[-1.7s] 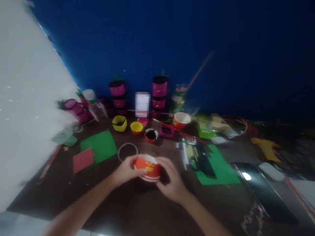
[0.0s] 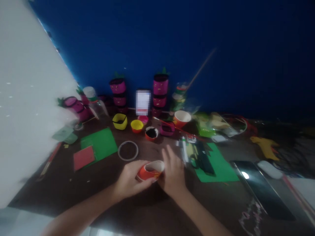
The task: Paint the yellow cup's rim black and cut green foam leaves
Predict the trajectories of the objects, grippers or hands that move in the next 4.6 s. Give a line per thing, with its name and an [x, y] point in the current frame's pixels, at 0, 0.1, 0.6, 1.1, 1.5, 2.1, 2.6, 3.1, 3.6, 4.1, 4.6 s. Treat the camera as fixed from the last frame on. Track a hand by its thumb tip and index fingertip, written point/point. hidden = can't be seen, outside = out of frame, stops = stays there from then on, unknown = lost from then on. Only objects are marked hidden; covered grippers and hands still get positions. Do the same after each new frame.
red paper cup: [151, 170] [150, 169] [150, 167] [152, 168] [154, 165] [136, 150] [55, 162] [53, 167] stops
white ring: [128, 151] [128, 151] [128, 151] [128, 151] [128, 151] [128, 151] [128, 151] [128, 151] [130, 152] [140, 166] [140, 166]
left hand: [152, 179]/[151, 165] [151, 175]/[151, 163] [146, 164]/[143, 167] [147, 168]/[149, 167] [146, 162]/[145, 163] [126, 154]/[126, 153] [51, 169]/[39, 163] [100, 157]/[99, 147] [135, 158]/[135, 142] [135, 165]/[137, 149] [105, 153]/[103, 145]
right hand: [160, 169]/[163, 149] [160, 169]/[161, 152] [156, 176]/[155, 160] [159, 164]/[161, 170] [161, 161]/[164, 168] [169, 162]/[164, 161] [167, 160]/[163, 161] [165, 162]/[164, 171] [163, 164]/[164, 172] [163, 163]/[162, 167] [195, 154]/[192, 151]

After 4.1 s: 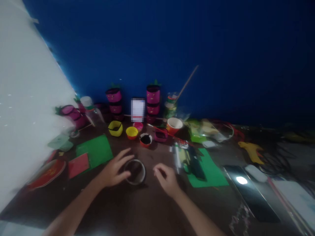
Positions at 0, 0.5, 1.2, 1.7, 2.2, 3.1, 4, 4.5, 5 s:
white ring: [134, 172] [131, 180] stops
black foam strip: [196, 163] [201, 162] [207, 161] [217, 163] stops
green foam sheet with leaf-shaped cutout: [209, 172] [209, 172] [209, 172] [209, 172] [208, 175] [208, 178] [188, 213] [155, 198] [156, 197]
black-handled scissors: [186, 163] [186, 163] [186, 163] [186, 163] [192, 164] [193, 162] [193, 158] [188, 155] [188, 155]
pale yellow pad: [184, 155] [184, 155] [184, 155] [184, 155] [186, 156] [187, 152] [190, 151] [187, 151] [187, 151]
left hand: [129, 171]/[131, 155] [100, 160]/[98, 152] [95, 157]/[93, 151] [100, 159]/[99, 152] [184, 184]/[188, 174] [189, 171]/[193, 166] [190, 164]/[187, 159] [133, 172]/[140, 162] [139, 196]/[145, 179]
right hand: [156, 168]/[155, 172] [185, 159]/[183, 156] [212, 170]/[212, 165] [216, 172]/[218, 167] [199, 176]/[203, 171] [200, 188]/[199, 183] [189, 232]/[177, 223] [176, 172]/[170, 171] [178, 155]/[180, 148]

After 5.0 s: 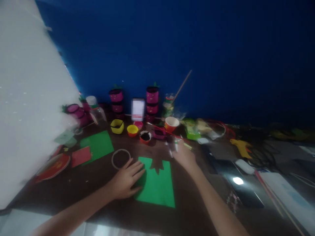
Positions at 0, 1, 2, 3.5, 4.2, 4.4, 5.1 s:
green foam sheet with leaf-shaped cutout: [156, 184] [151, 162] [154, 168] [153, 162] stops
white marker pen: [177, 147] [181, 169] [171, 165] [176, 169] [173, 172] [172, 172] [169, 171]
left hand: [139, 187]/[145, 172] [137, 156]/[142, 159] [142, 176]/[150, 171] [149, 196]/[155, 176] [148, 197]/[155, 180] stops
right hand: [175, 151]/[177, 144] [168, 164]/[177, 160] [165, 160]/[168, 154] [159, 163]/[164, 172] [159, 169]/[166, 177] [159, 169]/[166, 177] [156, 166]/[163, 174]

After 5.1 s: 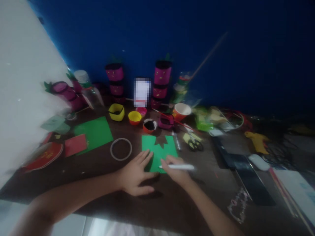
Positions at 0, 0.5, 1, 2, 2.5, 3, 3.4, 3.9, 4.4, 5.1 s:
white marker pen: [178, 167] [177, 168] [182, 167] [182, 162] [187, 163] [190, 163] [192, 163] [192, 165] [190, 167] [189, 168]
right hand: [162, 159]/[169, 169] [161, 157]/[167, 166] [166, 157]/[173, 167] [167, 152]/[172, 161] [173, 156]/[178, 165] [176, 155]/[180, 164] [178, 154]/[181, 163] [178, 156]/[182, 165] [176, 158]/[180, 168] [174, 161]/[179, 170]

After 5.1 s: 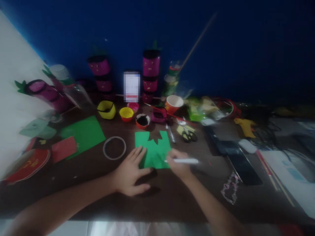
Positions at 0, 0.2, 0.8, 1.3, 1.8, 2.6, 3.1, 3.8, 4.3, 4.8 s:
green foam sheet with leaf-shaped cutout: [153, 151] [153, 151] [153, 151] [154, 152] [156, 157] [149, 148] [141, 134] [136, 130] [138, 129] [138, 132]
white marker pen: [183, 161] [183, 161] [185, 159] [198, 151] [205, 147] [203, 143] [202, 141] stops
black-handled scissors: [188, 134] [188, 134] [188, 134] [188, 134] [188, 134] [191, 134] [215, 135] [162, 156] [160, 155] [159, 155]
left hand: [147, 188]/[153, 169] [147, 189]/[153, 169] [147, 188]/[153, 169] [142, 156]/[141, 147] [142, 156]/[143, 144] [135, 150]/[137, 143] [126, 143]/[125, 134] [126, 142]/[117, 128] [127, 143]/[119, 130] [128, 145]/[120, 131]
right hand: [169, 154]/[174, 162] [168, 155]/[174, 163] [170, 154]/[178, 163] [186, 140]/[183, 136] [198, 140]/[192, 136] [191, 136]/[192, 138] [210, 131]/[210, 133] [167, 158]/[158, 163] [162, 159]/[155, 164] [164, 158]/[155, 163]

